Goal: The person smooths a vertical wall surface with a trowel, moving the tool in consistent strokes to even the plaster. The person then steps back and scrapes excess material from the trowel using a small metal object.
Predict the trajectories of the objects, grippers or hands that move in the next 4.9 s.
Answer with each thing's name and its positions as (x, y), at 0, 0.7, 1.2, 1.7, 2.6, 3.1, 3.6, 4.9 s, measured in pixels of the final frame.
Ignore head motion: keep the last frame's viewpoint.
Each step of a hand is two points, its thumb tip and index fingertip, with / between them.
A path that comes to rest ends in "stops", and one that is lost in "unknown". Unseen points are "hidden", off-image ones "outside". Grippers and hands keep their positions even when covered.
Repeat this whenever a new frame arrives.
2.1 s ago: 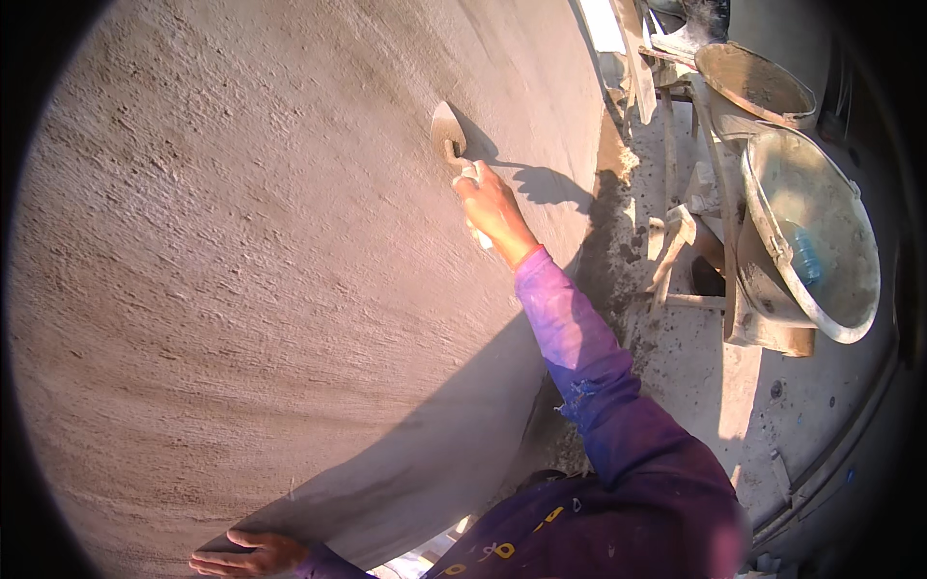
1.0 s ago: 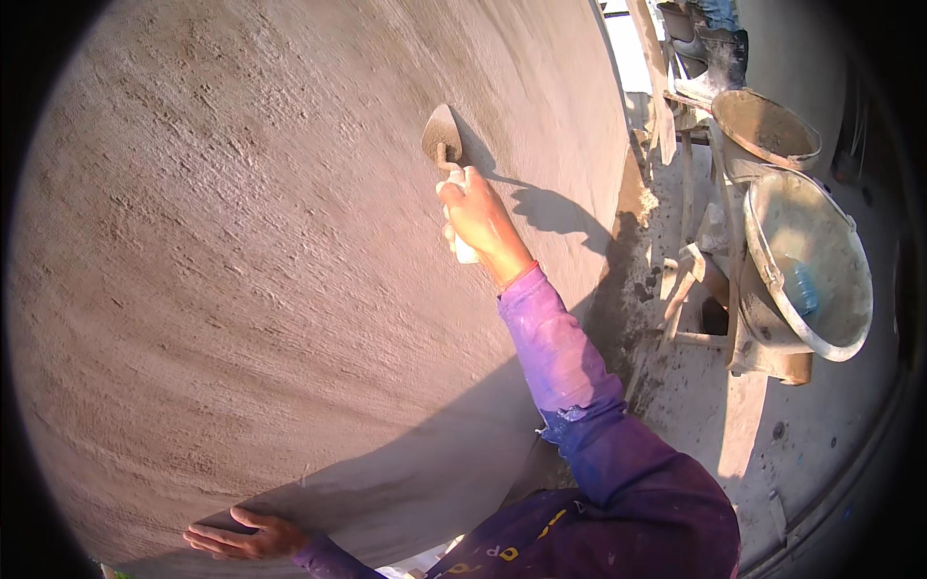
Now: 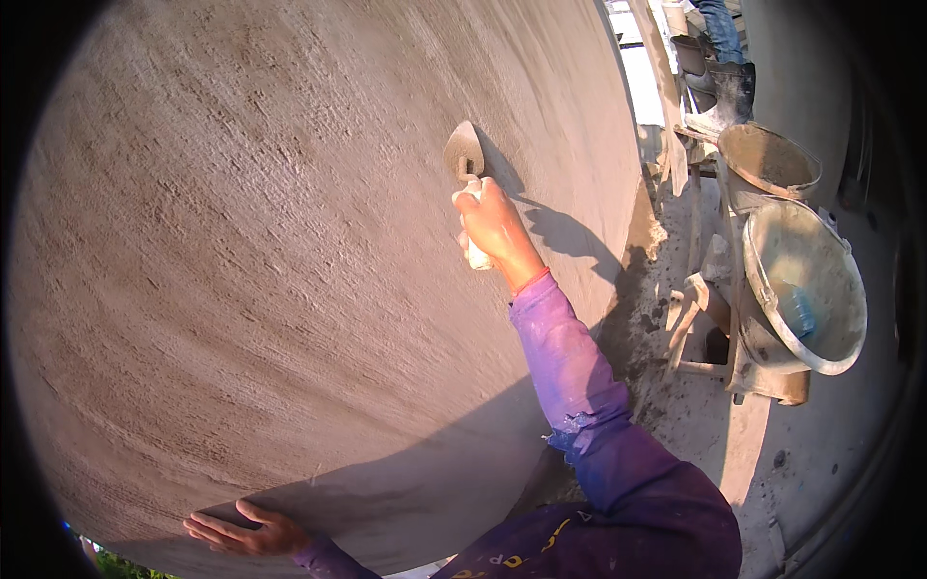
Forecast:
pointed steel trowel with pale handle: (465, 165) (415, 77) (402, 62) (386, 31) (328, 26) (353, 17) (306, 68) (309, 57)
right hand: (455, 195)/(464, 195) (406, 104)/(419, 108) (394, 84)/(405, 85) (374, 53)/(384, 54) (332, 49)/(345, 49) (365, 36)/(373, 37) (334, 93)/(344, 86) (335, 91)/(343, 72)

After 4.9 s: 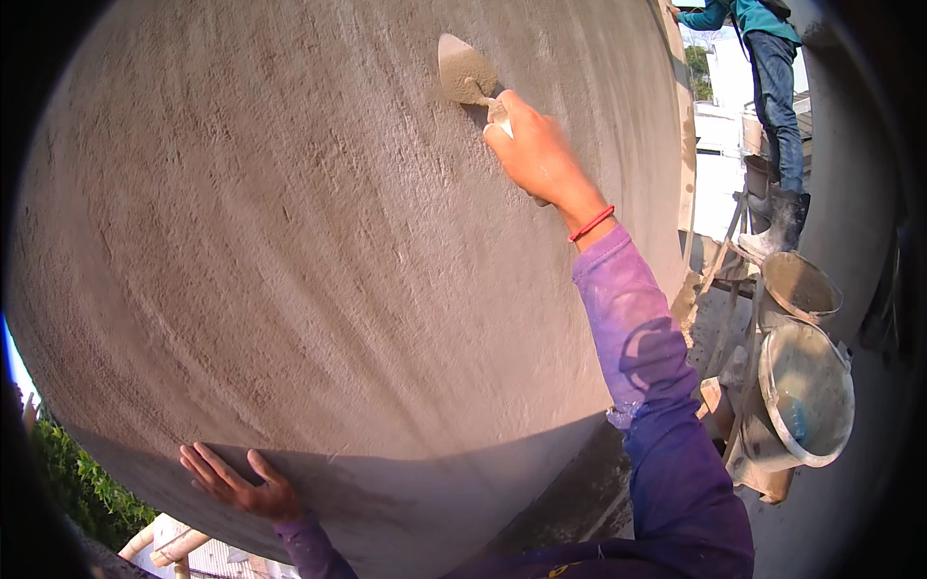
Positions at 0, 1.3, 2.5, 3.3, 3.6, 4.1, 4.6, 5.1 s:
pointed steel trowel with pale handle: (475, 91) (437, 109) (377, 167) (468, 322) (644, 474) hidden (771, 512) (785, 542)
left hand: (246, 449)/(193, 442) (248, 446)/(196, 439) (251, 446)/(199, 437) (272, 462)/(218, 444) (349, 500)/(332, 471) outside outside outside
right hand: (490, 130)/(495, 116) (453, 154)/(465, 137) (404, 224)/(417, 204) (453, 359)/(461, 355) (613, 578)/(617, 572) outside (746, 559)/(762, 550) outside

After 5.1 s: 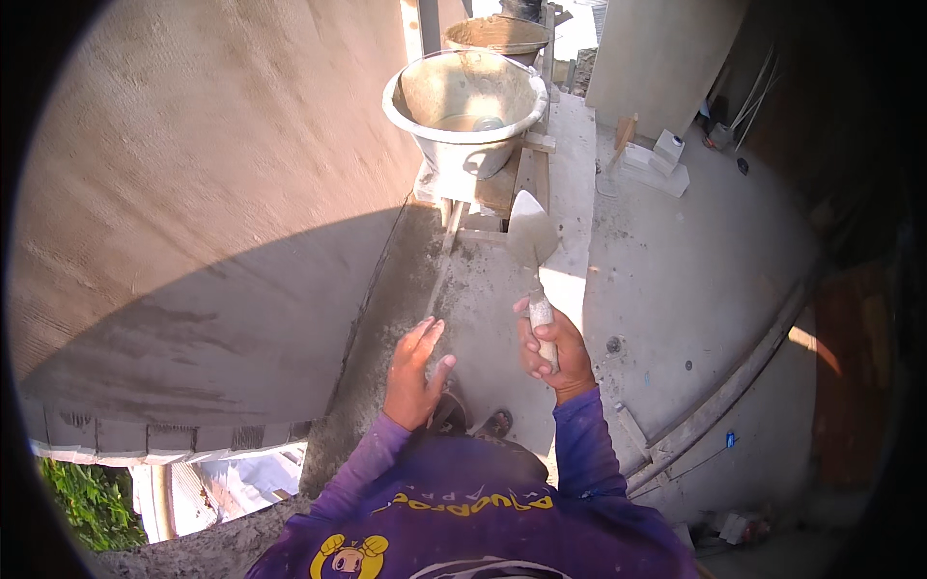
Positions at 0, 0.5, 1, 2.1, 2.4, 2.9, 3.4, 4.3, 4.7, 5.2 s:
pointed steel trowel with pale handle: (535, 253) (494, 267) (440, 320) (538, 261) (554, 266) (547, 265) (574, 270) (556, 307) (620, 306) (604, 329)
left hand: (449, 361)/(441, 328) (493, 294)/(502, 296) (444, 317)/(449, 326) (532, 275)/(520, 277) (546, 276)/(535, 275) (541, 269)/(533, 269) (567, 278)/(561, 276) (544, 317)/(544, 312) (613, 315)/(604, 316) (608, 339)/(599, 340)
right hand: (535, 326)/(516, 306) (503, 334)/(492, 325) (521, 324)/(530, 317) (595, 444)/(591, 445) (600, 434)/(595, 436) (581, 436)/(571, 443) (572, 459)/(555, 461) (609, 494)/(603, 493) (620, 463)/(618, 471) (667, 390)/(672, 391)

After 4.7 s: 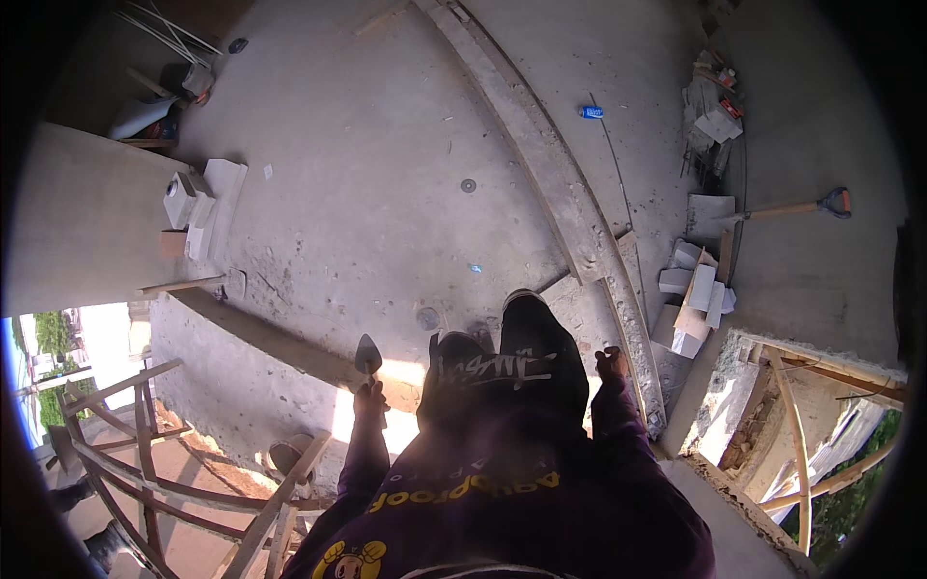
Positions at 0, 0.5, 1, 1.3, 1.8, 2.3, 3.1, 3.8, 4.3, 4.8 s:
pointed steel trowel with pale handle: (369, 366) (399, 418) (451, 387) (431, 364) (400, 263) (298, 226) (197, 358) (184, 407) (185, 432) (182, 428)
small dark grinding disc: (468, 185) (468, 185) (468, 185) (467, 190) (449, 198) (230, 154) (152, 356) (147, 402) (154, 423) (145, 435)
left hand: (381, 385)/(383, 391) (412, 427)/(414, 438) (466, 388)/(464, 406) (450, 367)/(450, 381) (412, 265)/(425, 274) (323, 230)/(328, 237) (220, 362)/(227, 350) (200, 401)/(206, 387) (197, 422)/(204, 407) (199, 415)/(209, 408)
right hand: (595, 354)/(606, 352) (503, 234)/(506, 222) (486, 209)/(483, 196) (485, 205)/(483, 199) (469, 223)/(475, 223) (279, 177)/(265, 170) (173, 324)/(157, 328) (158, 380)/(146, 392) (164, 406)/(152, 411) (144, 418)/(132, 429)

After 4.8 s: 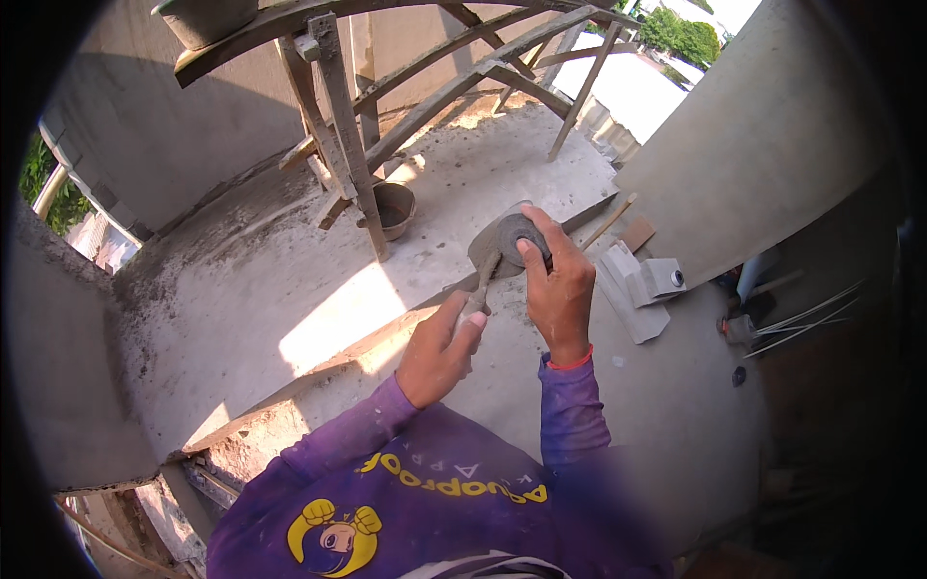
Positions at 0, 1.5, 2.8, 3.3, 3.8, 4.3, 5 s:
pointed steel trowel with pale handle: (491, 261) (509, 276) (507, 254) (496, 213) (485, 201) (486, 205) (496, 216)
small dark grinding disc: (523, 240) (522, 248) (527, 239) (529, 239) (521, 229) (538, 215) (555, 197)
left hand: (481, 316)/(479, 314) (480, 324)/(472, 303) (489, 307)/(478, 279) (481, 285)/(470, 261) (470, 268)/(478, 271) (471, 274)/(480, 280) (476, 289)/(477, 292)
right hand: (539, 235)/(546, 202) (532, 253)/(510, 222) (537, 245)/(521, 207) (523, 247)/(531, 216) (523, 232)/(537, 195) (534, 223)/(554, 184) (566, 194)/(580, 152)

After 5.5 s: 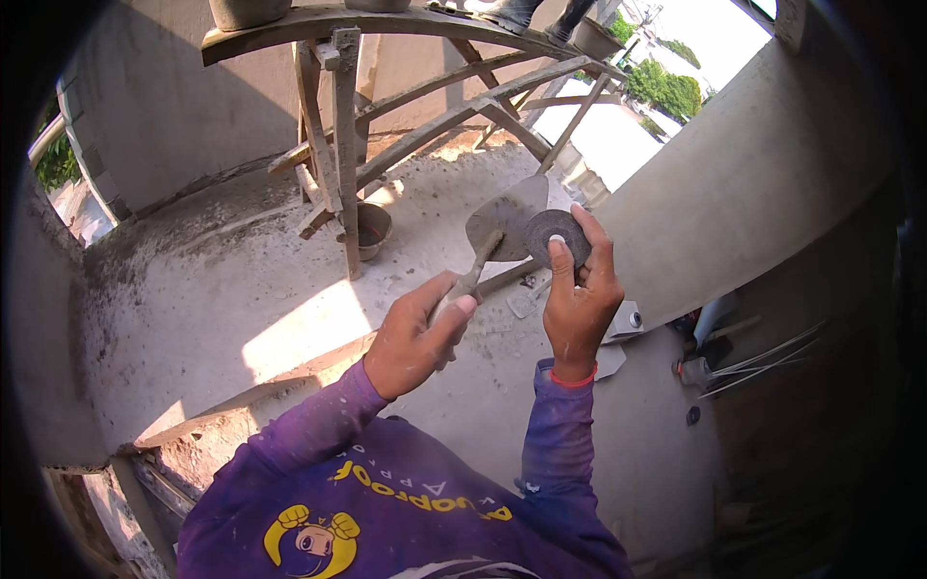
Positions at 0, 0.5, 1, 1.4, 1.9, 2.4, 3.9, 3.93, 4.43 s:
pointed steel trowel with pale handle: (494, 239) (505, 247) (505, 260) (506, 266) (498, 281) (499, 301) (500, 254) (501, 252) (498, 237)
small dark grinding disc: (556, 239) (570, 222) (533, 227) (522, 232) (502, 250) (482, 269) (542, 242) (546, 241) (547, 236)
left hand: (470, 298)/(469, 307) (479, 308)/(475, 307) (486, 319)/(478, 302) (486, 320)/(476, 301) (477, 323)/(472, 301) (477, 334)/(475, 306) (473, 307)/(460, 287) (473, 306)/(460, 286) (473, 297)/(460, 282)
right hand: (549, 245)/(564, 211) (569, 224)/(589, 196) (552, 222)/(563, 189) (536, 227)/(535, 190) (526, 248)/(510, 216) (517, 269)/(489, 242) (565, 253)/(538, 218) (566, 248)/(547, 212) (538, 239)/(536, 206)

